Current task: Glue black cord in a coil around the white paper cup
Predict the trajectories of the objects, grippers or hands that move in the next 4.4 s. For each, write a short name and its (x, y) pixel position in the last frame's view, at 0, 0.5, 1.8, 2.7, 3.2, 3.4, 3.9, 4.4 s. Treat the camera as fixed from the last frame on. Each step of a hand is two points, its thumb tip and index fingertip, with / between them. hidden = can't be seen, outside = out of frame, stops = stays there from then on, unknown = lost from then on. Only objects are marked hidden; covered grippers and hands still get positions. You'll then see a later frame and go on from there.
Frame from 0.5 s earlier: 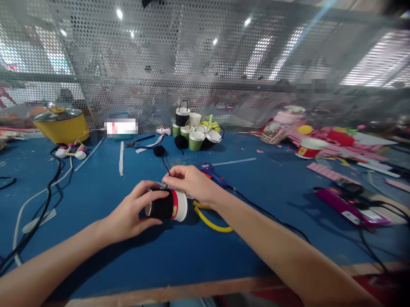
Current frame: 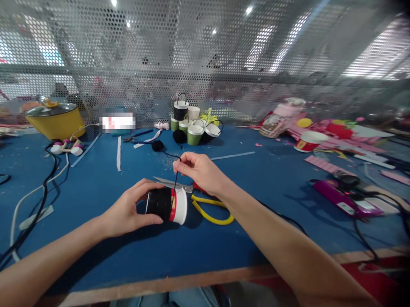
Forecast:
white paper cup with red band and black wrapping: (167, 205) (170, 207) (168, 203) (170, 205) (166, 193) (163, 185) stops
blue hot glue gun: (210, 168) (210, 168) (210, 168) (203, 164) (203, 154) (208, 160) (205, 181) (206, 182)
black cord with its ball: (177, 162) (173, 169) (167, 169) (162, 160) stops
left hand: (163, 218)/(166, 188) (163, 222)/(168, 191) (166, 212)/(166, 188) (165, 216)/(168, 188) (160, 202)/(166, 179) (159, 195)/(162, 174) (159, 194)/(157, 172) (158, 195)/(158, 173)
right hand: (172, 163)/(177, 170) (166, 172)/(175, 179) (165, 179)/(173, 184) (212, 168)/(211, 168) (210, 168)/(206, 162) (204, 173)/(208, 175) (202, 188)/(196, 191) (203, 188)/(200, 194)

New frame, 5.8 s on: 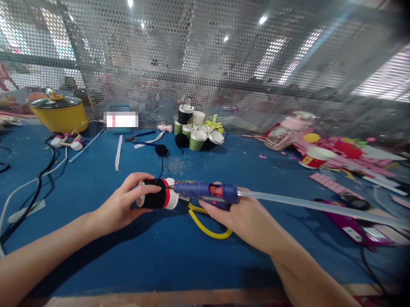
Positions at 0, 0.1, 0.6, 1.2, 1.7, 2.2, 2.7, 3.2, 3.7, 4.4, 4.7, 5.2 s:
white paper cup with red band and black wrapping: (158, 194) (159, 195) (162, 199) (157, 190) (155, 188) (157, 189) (162, 198) (158, 191) (160, 195) (160, 201) (163, 203) (165, 206)
blue hot glue gun: (208, 191) (207, 189) (205, 188) (208, 194) (205, 197) (205, 191) (204, 185) (203, 162) (208, 166) stops
black cord with its ball: (162, 165) (162, 165) (162, 165) (162, 165) (162, 165) (162, 165) (162, 165) (162, 165) (161, 163) (173, 162) (169, 164) (166, 167)
left hand: (148, 201)/(159, 190) (148, 202)/(160, 193) (145, 201)/(161, 199) (151, 201)/(157, 184) (152, 200)/(154, 176) (151, 202)/(156, 181) (152, 206)/(162, 196) (150, 203)/(156, 185) (152, 208)/(160, 190) (155, 213)/(159, 185) (154, 219)/(160, 187) (154, 223)/(163, 194)
right hand: (205, 200)/(197, 200) (204, 202)/(196, 198) (202, 196)/(203, 203) (205, 199)/(197, 210) (205, 202)/(194, 205) unknown

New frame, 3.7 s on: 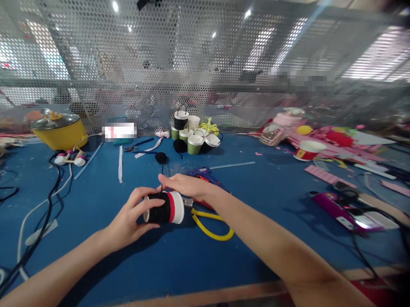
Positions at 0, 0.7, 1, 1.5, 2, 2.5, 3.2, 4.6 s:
white paper cup with red band and black wrapping: (165, 207) (164, 213) (167, 215) (170, 218) (170, 216) (165, 206) (165, 207) (155, 193)
black cord with its ball: (162, 175) (173, 173) (170, 175) (167, 178) (165, 178) (165, 175) (162, 174) (162, 149)
left hand: (158, 220)/(164, 202) (161, 225)/(162, 198) (161, 231)/(164, 200) (161, 235)/(167, 207) (154, 224)/(167, 216) (161, 218)/(160, 189) (158, 218)/(165, 191) (150, 204)/(151, 183)
right hand: (155, 178)/(160, 197) (168, 164)/(172, 174) (165, 170)/(169, 179) (162, 185)/(169, 193) (162, 189)/(171, 196) (163, 183)/(171, 188) (158, 176)/(165, 181) (210, 180)/(209, 177)

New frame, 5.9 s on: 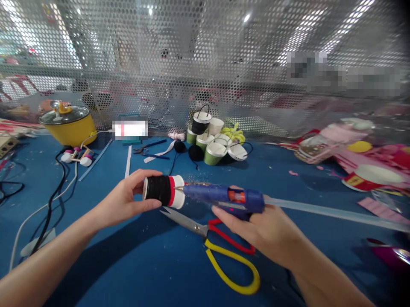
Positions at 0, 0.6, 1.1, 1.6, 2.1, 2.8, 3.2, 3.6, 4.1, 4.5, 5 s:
white paper cup with red band and black wrapping: (164, 191) (164, 193) (164, 191) (166, 191) (169, 194) (171, 195) (168, 191) (170, 193) (170, 193) (172, 195) (170, 192)
blue hot glue gun: (225, 198) (220, 203) (220, 206) (224, 209) (227, 200) (227, 196) (227, 206) (231, 202) (231, 202) (232, 200) (228, 205)
left hand: (160, 201)/(162, 176) (161, 204)/(163, 180) (160, 203)/(165, 179) (162, 203)/(164, 178) (161, 206)/(170, 185) (158, 202)/(172, 191) (160, 203)/(167, 181) (161, 205)/(170, 185) (161, 205)/(170, 184) (162, 206)/(173, 189) (163, 206)/(170, 182)
right hand: (222, 204)/(216, 211) (214, 215)/(209, 215) (217, 211)/(210, 222) (218, 212)/(218, 220) (219, 203)/(215, 213) (226, 200)/(216, 211) (226, 212)/(214, 214) (234, 209)/(211, 209) (236, 209)/(212, 211) (234, 207)/(215, 209) (240, 214)/(216, 213)

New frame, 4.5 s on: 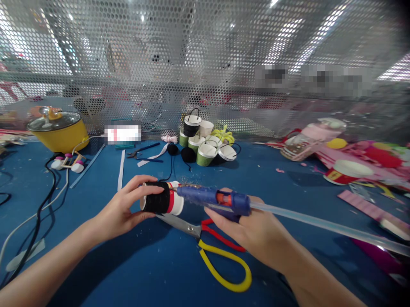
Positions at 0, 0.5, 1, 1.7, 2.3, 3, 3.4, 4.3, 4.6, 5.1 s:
white paper cup with red band and black wrapping: (163, 198) (161, 195) (158, 192) (166, 202) (164, 219) (169, 235) (168, 239) (171, 245) (172, 243) (167, 231)
blue hot glue gun: (217, 200) (215, 204) (214, 209) (213, 197) (216, 182) (219, 194) stops
black cord with its ball: (170, 164) (170, 164) (170, 164) (170, 164) (170, 164) (173, 193) (182, 188) (170, 196) (169, 196) (172, 188)
left hand: (153, 209)/(163, 192) (154, 209)/(161, 185) (153, 206)/(155, 180) (155, 213)/(165, 196) (154, 231)/(162, 209) (159, 252)/(165, 217) (161, 253)/(164, 219) (156, 260)/(167, 235) (155, 254)/(170, 240) (160, 252)/(160, 207)
right hand: (220, 206)/(204, 209) (228, 213)/(206, 213) (212, 210)/(207, 218) (212, 203)/(207, 212) (217, 186)/(222, 197) (165, 195)/(167, 201) (178, 179)/(180, 191) (166, 204)/(172, 214) (163, 209)/(172, 215) (176, 246)/(174, 211)

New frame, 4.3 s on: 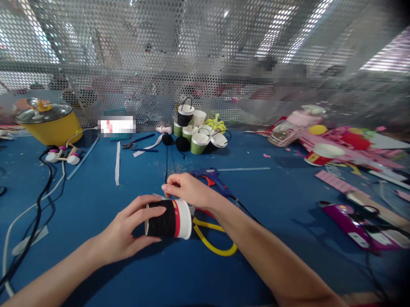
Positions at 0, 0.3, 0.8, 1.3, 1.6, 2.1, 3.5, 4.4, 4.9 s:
white paper cup with red band and black wrapping: (169, 219) (170, 218) (165, 209) (168, 229) (171, 239) (160, 210) (153, 204) (154, 206) (156, 206)
blue hot glue gun: (211, 177) (211, 177) (211, 177) (211, 177) (211, 177) (206, 172) (199, 206) (202, 204) (203, 205)
black cord with its ball: (167, 179) (166, 179) (169, 171) (170, 191) (169, 190) (162, 176) stops
left hand: (156, 233)/(165, 211) (154, 229)/(168, 215) (159, 226)/(157, 189) (160, 237)/(168, 206) (161, 247)/(174, 221) (154, 223)/(158, 199) (149, 212)/(152, 191) (150, 217)/(156, 197) (149, 216)/(158, 201)
right hand: (163, 187)/(169, 195) (160, 191)/(169, 196) (173, 220)/(171, 192) (185, 199)/(166, 196) (179, 193)/(168, 195) (214, 181)/(212, 178) (194, 215)/(190, 217) (196, 213)/(195, 217) (197, 215)/(196, 217)

